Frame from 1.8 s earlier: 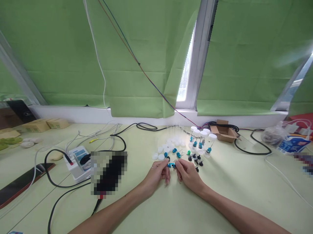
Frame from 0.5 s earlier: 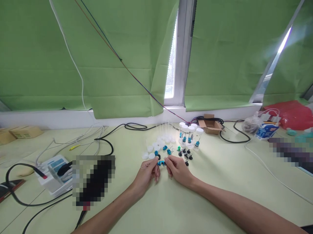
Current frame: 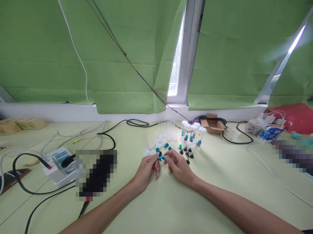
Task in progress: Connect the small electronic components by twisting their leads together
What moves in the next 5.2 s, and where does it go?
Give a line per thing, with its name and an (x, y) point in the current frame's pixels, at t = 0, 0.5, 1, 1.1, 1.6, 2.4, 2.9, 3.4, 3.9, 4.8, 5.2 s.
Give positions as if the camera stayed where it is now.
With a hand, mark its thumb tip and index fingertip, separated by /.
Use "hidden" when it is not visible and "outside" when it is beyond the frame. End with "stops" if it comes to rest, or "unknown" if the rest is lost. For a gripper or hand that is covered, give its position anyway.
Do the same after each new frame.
right hand: (166, 157)/(164, 158) (166, 157)/(167, 164) (168, 155)/(168, 170) (168, 154)/(169, 170) (167, 155)/(169, 171) (166, 157)/(170, 169) (166, 157)/(166, 164) (167, 158)/(166, 157) (168, 156)/(166, 162) stops

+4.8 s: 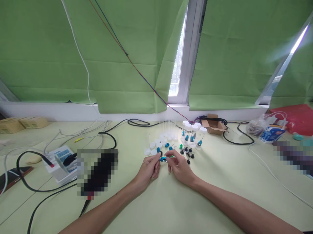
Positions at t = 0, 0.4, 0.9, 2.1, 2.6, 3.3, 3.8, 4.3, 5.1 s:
right hand: (167, 158)/(165, 158) (168, 156)/(166, 161) (167, 159)/(165, 157) (167, 156)/(166, 165) (166, 158)/(168, 166) (168, 154)/(171, 173) (165, 159)/(165, 157) (167, 156)/(171, 169) (165, 160)/(164, 159)

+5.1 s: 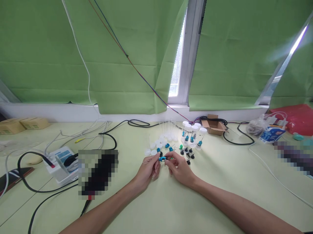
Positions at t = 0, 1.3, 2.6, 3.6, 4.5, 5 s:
left hand: (160, 154)/(154, 168) (160, 154)/(155, 170) (161, 154)/(155, 171) (163, 157)/(158, 172) (165, 158)/(163, 172) (163, 156)/(161, 171)
right hand: (165, 161)/(165, 159) (165, 159)/(166, 163) (165, 159)/(167, 166) (167, 156)/(171, 171) (167, 156)/(171, 171) (165, 160)/(163, 162)

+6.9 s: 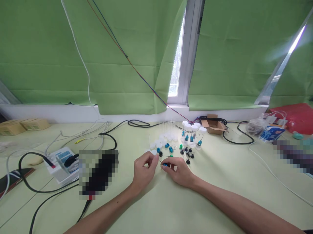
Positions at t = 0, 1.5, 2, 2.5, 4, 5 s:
small blue component with metal leads: (165, 165) (170, 157) (172, 153) (170, 155) (164, 159) (163, 159)
clear plastic vial: hidden (144, 152) (157, 155) (160, 156) (162, 159) (162, 159)
left hand: (157, 156)/(155, 165) (151, 149)/(149, 143) (153, 161)/(158, 156) (154, 164)/(160, 159) stops
right hand: (163, 166)/(161, 168) (167, 158)/(168, 155) (175, 150)/(177, 148) (173, 152)/(176, 149) (175, 152)/(176, 151) (173, 150)/(175, 153)

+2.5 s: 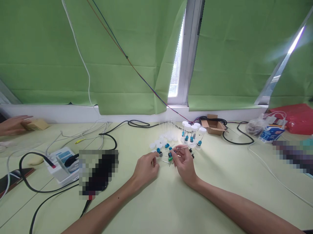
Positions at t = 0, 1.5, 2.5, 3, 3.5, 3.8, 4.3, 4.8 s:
small blue component with metal leads: (170, 155) (164, 159) stops

